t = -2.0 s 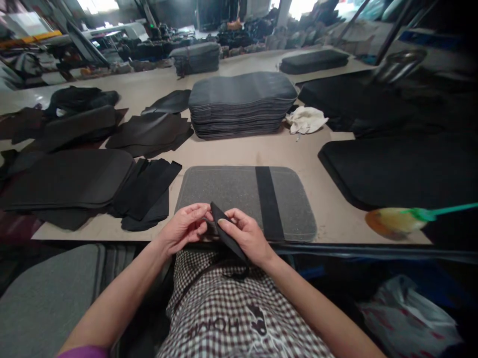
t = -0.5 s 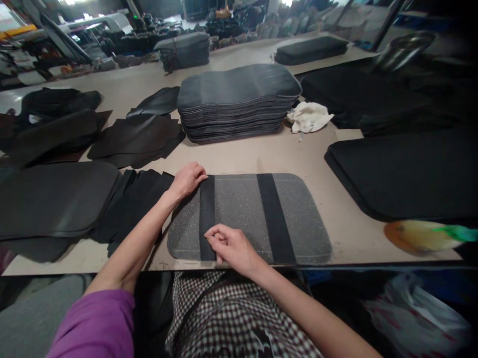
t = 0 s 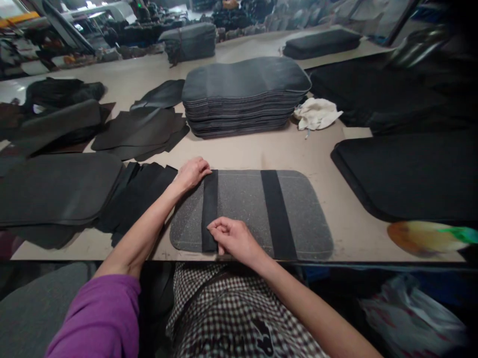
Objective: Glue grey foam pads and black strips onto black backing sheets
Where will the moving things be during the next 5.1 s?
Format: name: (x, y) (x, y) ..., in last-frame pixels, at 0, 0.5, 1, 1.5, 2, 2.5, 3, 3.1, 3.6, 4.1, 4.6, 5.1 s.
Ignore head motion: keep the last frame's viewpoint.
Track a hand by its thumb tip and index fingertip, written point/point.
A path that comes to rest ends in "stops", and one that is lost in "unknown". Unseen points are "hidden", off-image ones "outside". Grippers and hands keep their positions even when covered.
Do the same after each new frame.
left hand: (211, 170)/(208, 171) (211, 175)/(212, 175) (212, 181)/(212, 175) (212, 182)/(212, 174) (212, 183)/(213, 175) (214, 182)/(214, 175) (208, 170)/(211, 165) (207, 170)/(210, 166) (203, 173)/(207, 168) (212, 171)/(213, 169) stops
right hand: (211, 230)/(209, 233) (200, 236)/(203, 233) (207, 240)/(206, 244) (209, 241)/(205, 243) (210, 240)/(206, 240) (207, 255)/(202, 247) (301, 264)/(284, 259) (312, 263)/(296, 256) (302, 227)/(294, 212) (297, 226)/(289, 211) stops

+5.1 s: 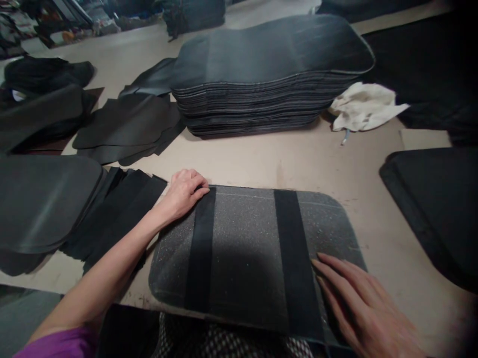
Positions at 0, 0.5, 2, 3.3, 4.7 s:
black fabric strip: (202, 248) (202, 246) (202, 237) (202, 244) (208, 231)
left hand: (208, 188)/(206, 190) (210, 187)/(207, 189) (203, 289)/(202, 278) (192, 329)/(202, 322) (367, 308)/(367, 290)
right hand: (325, 290)/(313, 263) (323, 290)/(313, 263) (319, 286)/(308, 266) (320, 288)/(308, 265) outside

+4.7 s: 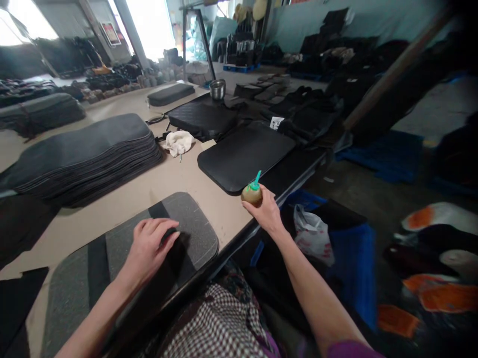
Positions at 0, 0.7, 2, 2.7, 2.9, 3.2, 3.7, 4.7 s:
glue bottle with green nozzle: (252, 194) hidden (282, 170) stops
black backing sheet: (246, 155) (245, 159) (236, 168) (226, 179) (223, 178) (221, 156) (222, 148) (238, 157)
left hand: (175, 234)/(178, 226) (220, 178)/(217, 178) (191, 194)/(191, 195) (198, 187)/(192, 187) (196, 180)/(188, 177) (198, 135)/(191, 134) (199, 142)/(192, 141) (220, 178)/(221, 178)

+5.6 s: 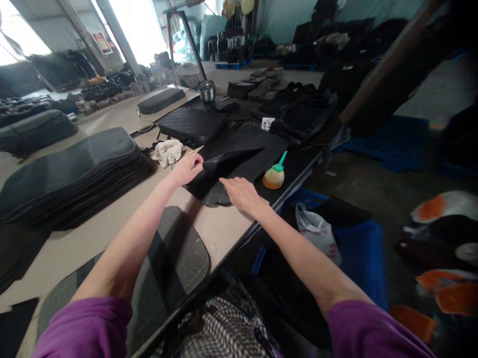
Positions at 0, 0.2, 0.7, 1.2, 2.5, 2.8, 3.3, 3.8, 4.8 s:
black backing sheet: (228, 151) (228, 151) (228, 161) (222, 167) (157, 260) (92, 266) (100, 302) (114, 298) (114, 300)
left hand: (201, 166)/(203, 168) (200, 166)/(203, 168) (206, 191)/(210, 194) (182, 198)/(195, 213) (59, 278)/(67, 255) outside outside outside outside
right hand: (227, 188)/(220, 182) (219, 182)/(217, 177) (220, 207)/(213, 190) (225, 178)/(218, 182) (233, 206)/(225, 205) (169, 214)/(172, 195) (170, 240)/(174, 225) (182, 246)/(180, 226) (190, 254)/(190, 235)

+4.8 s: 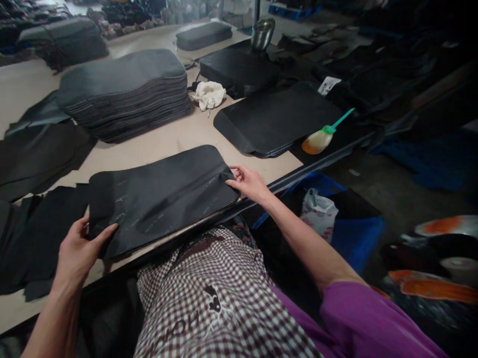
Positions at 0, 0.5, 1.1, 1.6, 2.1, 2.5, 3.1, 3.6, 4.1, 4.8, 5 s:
black backing sheet: (162, 197) (164, 199) (172, 195) (170, 196) (171, 195) (171, 194) (177, 191) (174, 193) (174, 194) (179, 199) (180, 195)
left hand: (118, 225)/(97, 217) (118, 226)/(98, 216) (112, 225)/(105, 216) (113, 231)/(102, 220) (112, 230)/(94, 216) (106, 229)/(111, 219) (168, 197)/(167, 188) (133, 210)/(130, 199) (157, 219)/(145, 200) (144, 189)/(136, 174) (131, 190)/(121, 178)
right hand: (227, 182)/(228, 170) (227, 183)/(227, 171) (219, 199)/(210, 194) (219, 200)/(213, 193) (219, 199)/(212, 193) (219, 197)/(214, 191) (211, 187)/(212, 177) (211, 187)/(210, 175) (200, 195)/(199, 174) (193, 166)/(195, 151) (203, 161)/(206, 148)

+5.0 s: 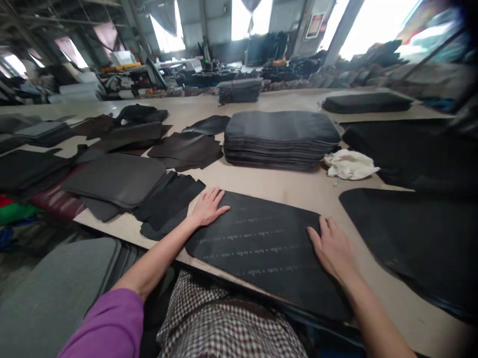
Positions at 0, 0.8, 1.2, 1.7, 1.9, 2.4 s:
black backing sheet: (263, 244) (258, 242) (257, 249) (272, 235) (270, 237) (279, 212)
left hand: (228, 209)/(225, 194) (225, 204)/(222, 195) (207, 216)/(208, 218) (198, 229)/(197, 211) (201, 236)/(198, 219) (213, 189)/(212, 187)
right hand: (309, 231)/(319, 218) (308, 226)/(312, 217) (327, 249)/(321, 251) (370, 286)/(359, 264) (358, 291)/(347, 273) (370, 219)/(356, 214)

